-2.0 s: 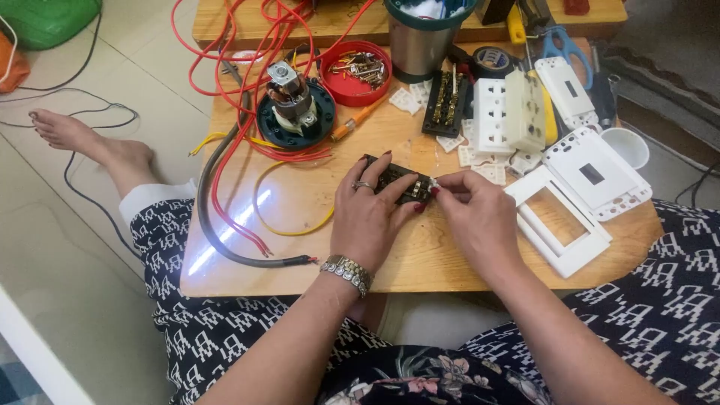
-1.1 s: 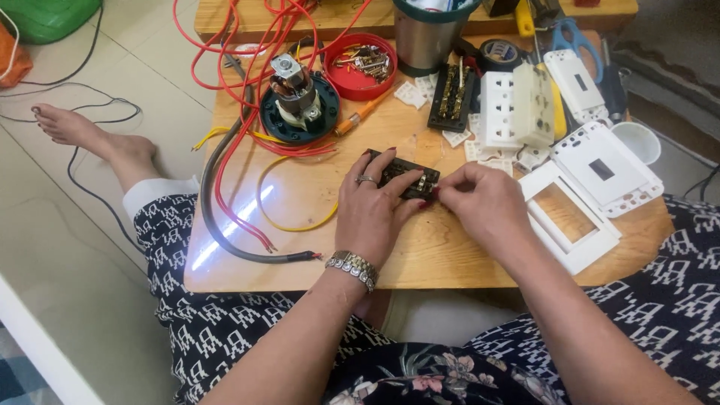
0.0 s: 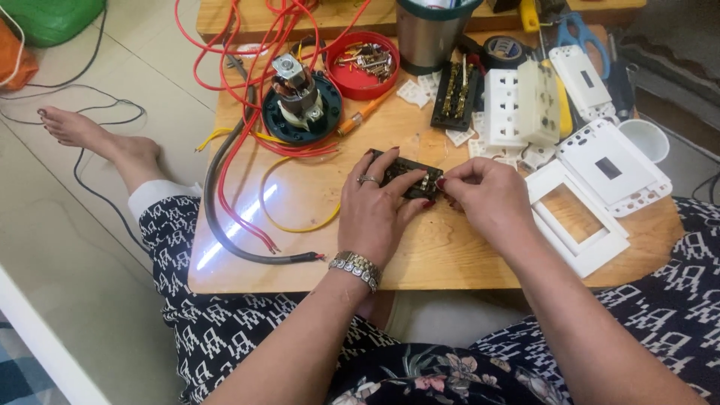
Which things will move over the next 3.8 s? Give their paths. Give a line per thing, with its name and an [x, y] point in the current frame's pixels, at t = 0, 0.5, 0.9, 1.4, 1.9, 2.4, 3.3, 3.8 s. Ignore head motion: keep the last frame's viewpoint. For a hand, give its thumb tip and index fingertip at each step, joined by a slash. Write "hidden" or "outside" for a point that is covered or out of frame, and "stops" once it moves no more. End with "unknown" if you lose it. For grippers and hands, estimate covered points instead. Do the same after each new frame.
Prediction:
small white cleaning wad: [439, 181] [443, 178] [443, 179] [444, 181] [444, 182] [440, 191] [459, 185] [439, 183]
left hand: [427, 202]/[422, 173] [426, 201]/[423, 173] [427, 201]/[423, 173] [427, 200]/[422, 172] [427, 201]/[423, 174] [426, 202]/[422, 173] [425, 206]/[404, 160] [425, 205]/[399, 169]
right hand: [448, 187]/[447, 183] [450, 186]/[449, 182] [448, 186]/[449, 189] [451, 180]/[450, 182] [446, 182]/[448, 185] [444, 193]/[447, 195] [468, 191]/[467, 180] [446, 189]/[446, 188]

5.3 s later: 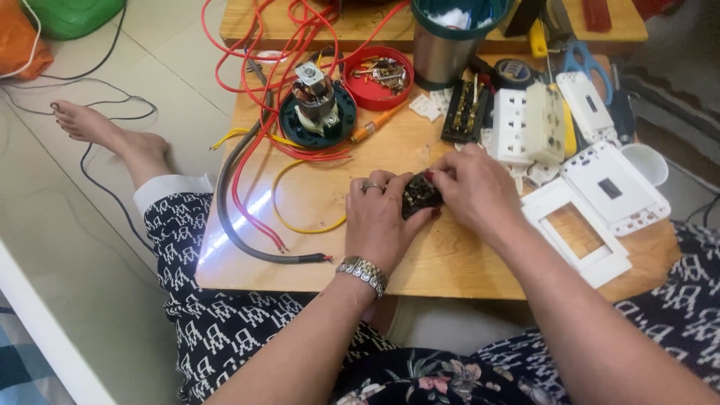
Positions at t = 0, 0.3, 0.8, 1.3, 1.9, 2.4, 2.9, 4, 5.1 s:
black socket base with brass terminals: [423, 191] [423, 191] [426, 188] [430, 182] [426, 174] [431, 175] stops
small white cleaning wad: [428, 174] [432, 175] [440, 175] [455, 164] [439, 172] [433, 180] stops
left hand: [432, 215]/[408, 180] [434, 214]/[408, 179] [432, 212]/[409, 177] [426, 208]/[408, 151] [410, 202]/[415, 154] [411, 203]/[422, 157] [413, 203]/[422, 157] stops
right hand: [439, 175]/[441, 178] [442, 177]/[442, 177] [450, 175]/[452, 176] [471, 160]/[462, 149] [447, 180]/[446, 166] [437, 186]/[438, 178] [441, 189]/[439, 188] [445, 183]/[440, 176] [445, 191]/[443, 184]

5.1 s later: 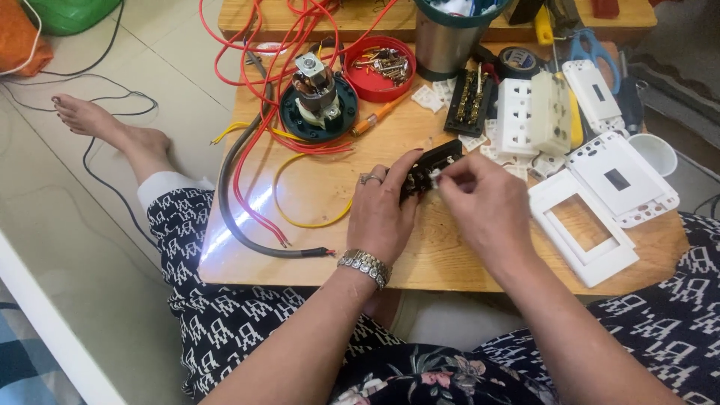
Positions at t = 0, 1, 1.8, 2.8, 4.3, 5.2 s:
small white cleaning wad: [435, 174] [449, 172] [439, 169] [430, 182] [407, 174] [414, 182]
left hand: [416, 196]/[420, 150] [420, 196]/[408, 148] [431, 201]/[407, 155] [436, 207]/[407, 168] [430, 206]/[406, 171] [426, 205]/[404, 174]
right hand: [443, 185]/[441, 177] [452, 183]/[451, 175] [449, 179]/[444, 169] [435, 189]/[436, 180] [415, 182]/[414, 174] [421, 192]/[425, 188]

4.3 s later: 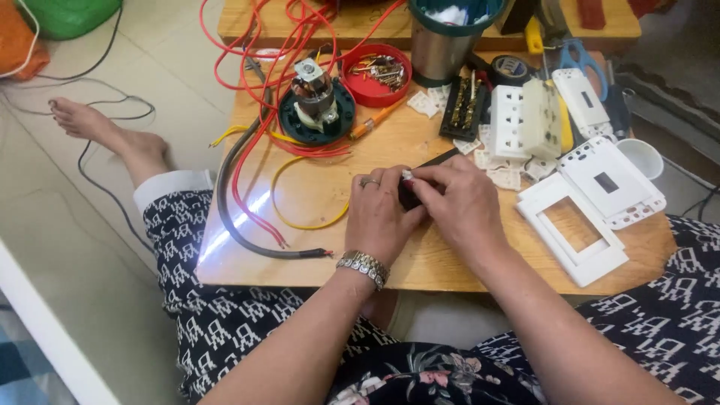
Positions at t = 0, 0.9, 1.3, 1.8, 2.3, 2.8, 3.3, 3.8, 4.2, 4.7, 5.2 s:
black socket base with brass terminals: [431, 178] [429, 180] [431, 180] [435, 179] [436, 174] [442, 164] [442, 176] [437, 176] [444, 168] [444, 168] [433, 169]
small white cleaning wad: [406, 175] [413, 183] [421, 178] [436, 180] [471, 168] [481, 139] [452, 156] [442, 160] [475, 149] [485, 145] [462, 145]
left hand: [429, 207]/[405, 172] [425, 206]/[403, 175] [425, 207]/[404, 176] [431, 207]/[405, 172] [426, 203]/[400, 159] [431, 199]/[422, 142] [418, 172]/[422, 165] [415, 173]/[419, 169] [412, 167]/[415, 166] [409, 162]/[414, 161] [403, 158]/[411, 157]
right hand: [414, 183]/[413, 176] [419, 193]/[424, 189] [425, 184]/[430, 181] [446, 182]/[444, 181] [479, 170]/[479, 162] [491, 145]/[490, 137] [456, 156]/[459, 156] [449, 159]/[451, 161] [481, 147]/[483, 149] [494, 144]/[492, 144] [470, 153]/[476, 147]

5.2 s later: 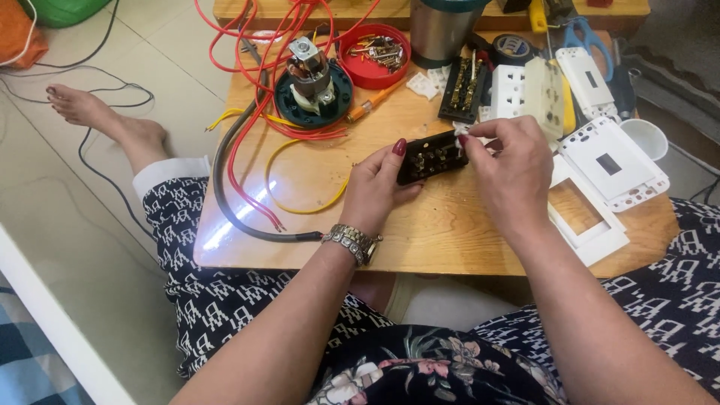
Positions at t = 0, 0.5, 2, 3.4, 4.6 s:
small white cleaning wad: [460, 132] [458, 134] [410, 154] [469, 132] [478, 129]
right hand: [469, 140]/[475, 133] [465, 141]/[469, 139] [417, 151]/[424, 150] [477, 136]/[479, 135] [489, 141]/[484, 122]

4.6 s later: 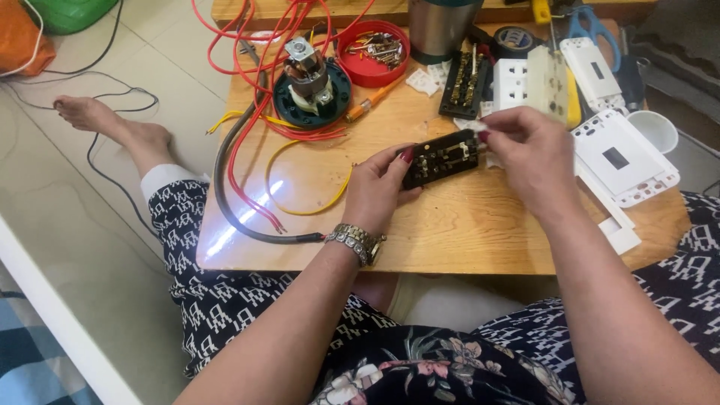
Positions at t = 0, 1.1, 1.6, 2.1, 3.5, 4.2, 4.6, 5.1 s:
black socket base with brass terminals: [440, 159] [432, 159] [428, 157] stops
small white cleaning wad: [478, 127] [470, 163] [448, 155] [448, 155] [424, 176] [422, 175] stops
left hand: [405, 154]/[408, 145] [398, 153]/[401, 149] [394, 155]/[400, 147] stops
right hand: [489, 139]/[484, 120] [480, 163]/[487, 150] [456, 163]/[462, 144] [458, 158]/[455, 154] [429, 179]/[430, 180] [429, 177]/[430, 176] [425, 177]/[426, 174] [428, 176]/[424, 172]

